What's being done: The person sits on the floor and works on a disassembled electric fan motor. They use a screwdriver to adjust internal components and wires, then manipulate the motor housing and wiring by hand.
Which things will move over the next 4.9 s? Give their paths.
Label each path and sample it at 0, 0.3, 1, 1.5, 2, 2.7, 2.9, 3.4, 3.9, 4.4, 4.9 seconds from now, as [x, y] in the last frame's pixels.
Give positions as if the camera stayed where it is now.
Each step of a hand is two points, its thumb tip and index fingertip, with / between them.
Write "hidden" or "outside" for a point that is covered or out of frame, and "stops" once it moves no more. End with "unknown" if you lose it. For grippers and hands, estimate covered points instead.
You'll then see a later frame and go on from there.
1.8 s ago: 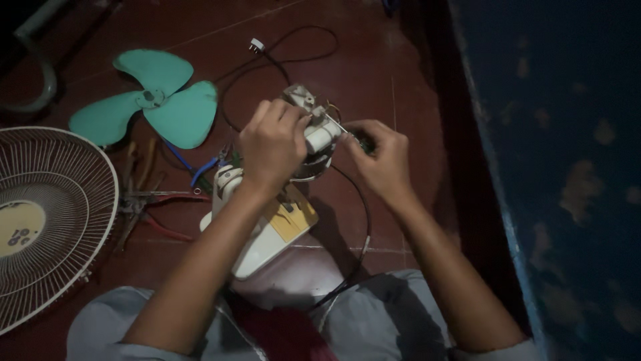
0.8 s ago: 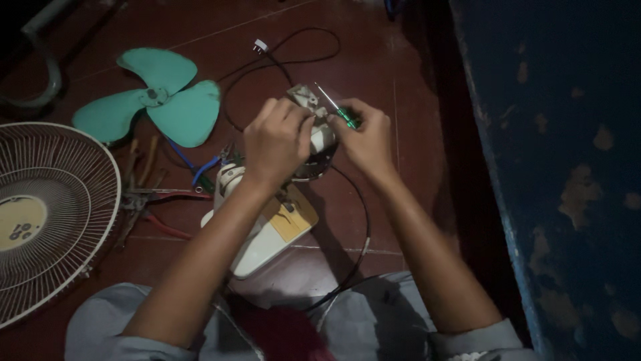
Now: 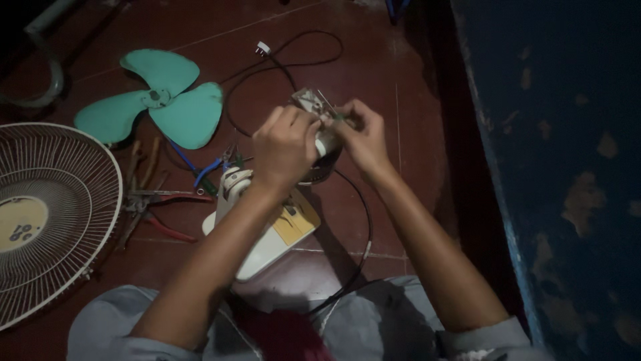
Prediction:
green-handled screwdriver: [334, 111] [354, 138] [357, 145] [360, 132] [335, 108] [328, 107] [328, 106] [328, 107] [334, 108] stops
left hand: [317, 122]/[315, 121] [314, 123]/[308, 114] [319, 141]/[332, 105] [310, 125]/[306, 114] [313, 124]/[311, 115] [310, 120]/[309, 115] [312, 115]/[309, 105] [315, 119]/[302, 107] [312, 118]/[298, 105] [312, 125]/[307, 114] [318, 122]/[312, 120]
right hand: [331, 121]/[334, 122] [349, 141]/[355, 133] [346, 145]/[350, 137] [352, 138]/[354, 131] [336, 120]/[331, 117] [332, 119]/[333, 121] [332, 118]/[334, 122] [330, 119]/[337, 125] [334, 121]/[335, 116] [332, 118]/[332, 111] [327, 120]/[325, 113]

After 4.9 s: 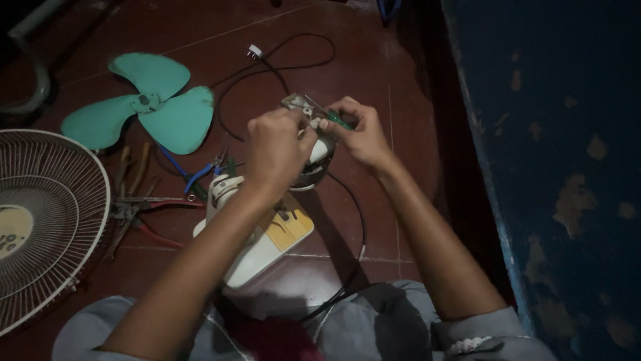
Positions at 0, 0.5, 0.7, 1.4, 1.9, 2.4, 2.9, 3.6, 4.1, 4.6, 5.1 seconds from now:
table fan body with exposed motor: [316, 156] [310, 154] [312, 153] [305, 156] [306, 157] [312, 159] [315, 163] [321, 175] [328, 179] [340, 173] [335, 176]
green-handled screwdriver: [330, 114] [329, 113] [327, 112] [326, 117] [326, 117] [373, 103] [362, 124] [350, 149] [361, 152] [373, 160] hidden
left hand: [311, 127]/[305, 125] [304, 125]/[305, 118] [303, 124]/[306, 118] [298, 130]/[296, 105] [297, 131]/[293, 126] [303, 133]/[297, 129] [309, 134]/[304, 131] [312, 152]/[305, 149] [315, 157]/[311, 155] [326, 159]/[326, 143] [286, 204]/[274, 167]
right hand: [321, 125]/[319, 117] [320, 125]/[320, 120] [318, 123]/[318, 119] [318, 125]/[319, 122] [316, 125]/[317, 123] [363, 109]/[359, 114] [333, 147]/[322, 148] [336, 160]/[331, 155] [343, 164]/[343, 158] [358, 169]/[352, 163] [357, 158]/[348, 163]

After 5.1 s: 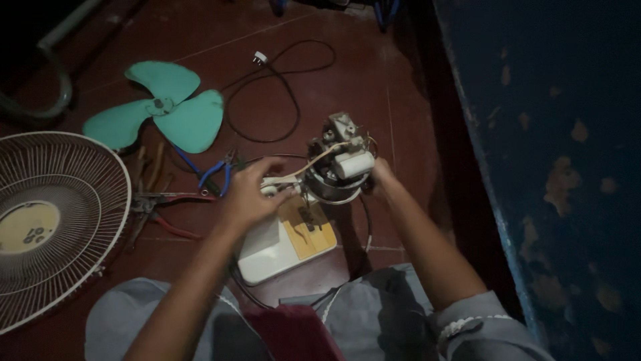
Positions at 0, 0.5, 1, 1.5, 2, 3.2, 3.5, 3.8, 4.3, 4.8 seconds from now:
table fan body with exposed motor: [339, 170] [338, 167] [338, 165] [343, 163] [344, 157] [343, 166] [342, 166] [343, 168] [348, 164] [348, 157]
left hand: [296, 194]/[283, 161] [282, 183]/[264, 150] [283, 185]/[267, 156] [286, 187]/[271, 159] [287, 182]/[273, 157] [284, 183]/[278, 167] [284, 183]/[278, 166] [284, 185]/[277, 166] [287, 189]/[278, 163] [292, 188]/[280, 162]
right hand: [359, 154]/[350, 159] [361, 152]/[350, 156] [364, 145]/[354, 154] [371, 138]/[363, 153] [370, 128]/[363, 145] [336, 162]/[320, 157] [341, 157]/[327, 151] [340, 157]/[325, 153] [347, 148]/[334, 145] [351, 137]/[338, 134]

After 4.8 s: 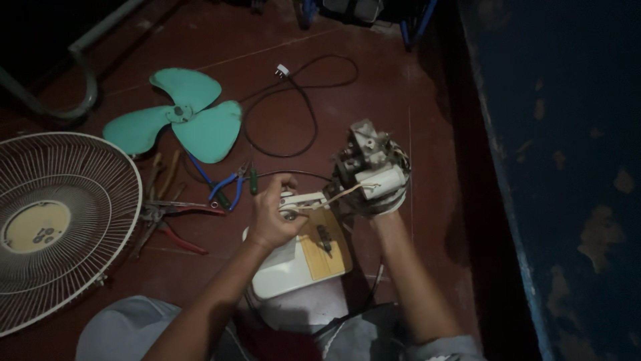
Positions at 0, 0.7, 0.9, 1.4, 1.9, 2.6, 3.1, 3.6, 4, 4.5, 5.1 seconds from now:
table fan body with exposed motor: [367, 178] [359, 152] [341, 143] [319, 142] [323, 143] [318, 135] [312, 138] [323, 132] [354, 148] [371, 157] [371, 154]
green-handled screwdriver: hidden hidden [411, 97] [393, 77] [401, 77] [396, 76] [388, 78] [406, 91] [420, 101] hidden hidden
left hand: [306, 210]/[294, 183] [310, 208]/[303, 182] [316, 206]/[304, 187] [303, 191]/[311, 181] [298, 204]/[269, 134] [296, 201]/[276, 183] [389, 253]/[381, 243] [185, 183]/[227, 165] [247, 181]/[253, 148] [287, 199]/[287, 189] [304, 207]/[311, 195]
right hand: [370, 157]/[356, 153] [385, 123]/[367, 119] [386, 98]/[375, 99] [376, 73]/[359, 106] [384, 67]/[363, 97] [380, 69]/[367, 102] [369, 72]/[354, 104] [379, 69]/[361, 93] [390, 95]/[377, 103] [373, 194]/[362, 134] [387, 153]/[373, 116]

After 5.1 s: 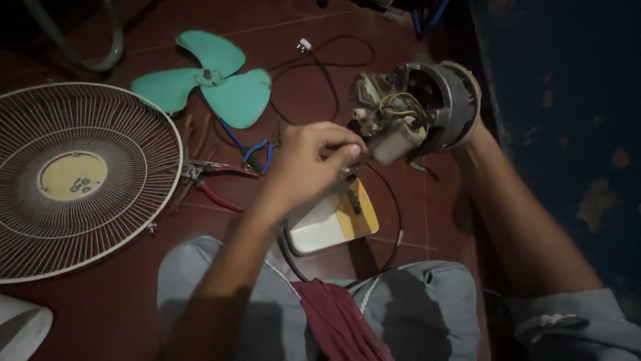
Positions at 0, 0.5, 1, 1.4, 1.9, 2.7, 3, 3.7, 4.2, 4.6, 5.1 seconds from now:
table fan body with exposed motor: [409, 114] [415, 115] [412, 116] [411, 117] [415, 113] [416, 115] [416, 115] [423, 120] [419, 120] [426, 117] [424, 114]
left hand: [358, 150]/[364, 140] [361, 141]/[364, 128] [347, 126]/[350, 115] [349, 127]/[352, 113] [335, 170]/[338, 144] [304, 137]/[315, 143] [322, 151]/[326, 143] [333, 148]/[338, 138] [409, 179]/[402, 163] [411, 170]/[404, 160] [343, 122]/[349, 105]
right hand: [426, 112]/[413, 79] [421, 94]/[411, 81] [420, 93]/[413, 95] [419, 85]/[411, 92] [421, 81]/[411, 84] [423, 84]/[413, 85] [423, 86]/[413, 85] [422, 98]/[412, 94] [426, 94]/[411, 89] [423, 100]/[413, 88] [412, 97]/[399, 85]

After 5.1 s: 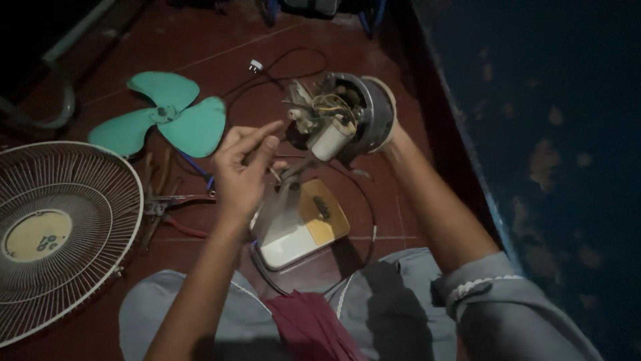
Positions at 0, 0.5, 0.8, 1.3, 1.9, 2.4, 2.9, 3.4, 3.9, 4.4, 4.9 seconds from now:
table fan body with exposed motor: [339, 122] [359, 128] [361, 130] [360, 136] [354, 129] [356, 137] [359, 94] [359, 94] [359, 94] [353, 102] [347, 102]
green-handled screwdriver: hidden hidden hidden hidden hidden hidden hidden [373, 119] [372, 133] [404, 115] [397, 114]
left hand: [275, 140]/[279, 123] [301, 135]/[295, 128] [318, 134]/[310, 126] [318, 139]/[315, 136] [326, 145]/[324, 141] [323, 142]/[323, 139] [341, 134]/[341, 127] [335, 120]/[336, 115] [350, 121]/[352, 121] [352, 118]/[349, 113] [350, 116]/[349, 111]
right hand: [351, 102]/[337, 93] [359, 122]/[341, 115] [355, 125]/[338, 121] [350, 129]/[334, 127] [351, 131]/[334, 130] [363, 148]/[347, 146] [397, 134]/[393, 139] [342, 120]/[340, 124] [361, 129]/[361, 128] [374, 115]/[376, 113] [367, 116]/[371, 115]

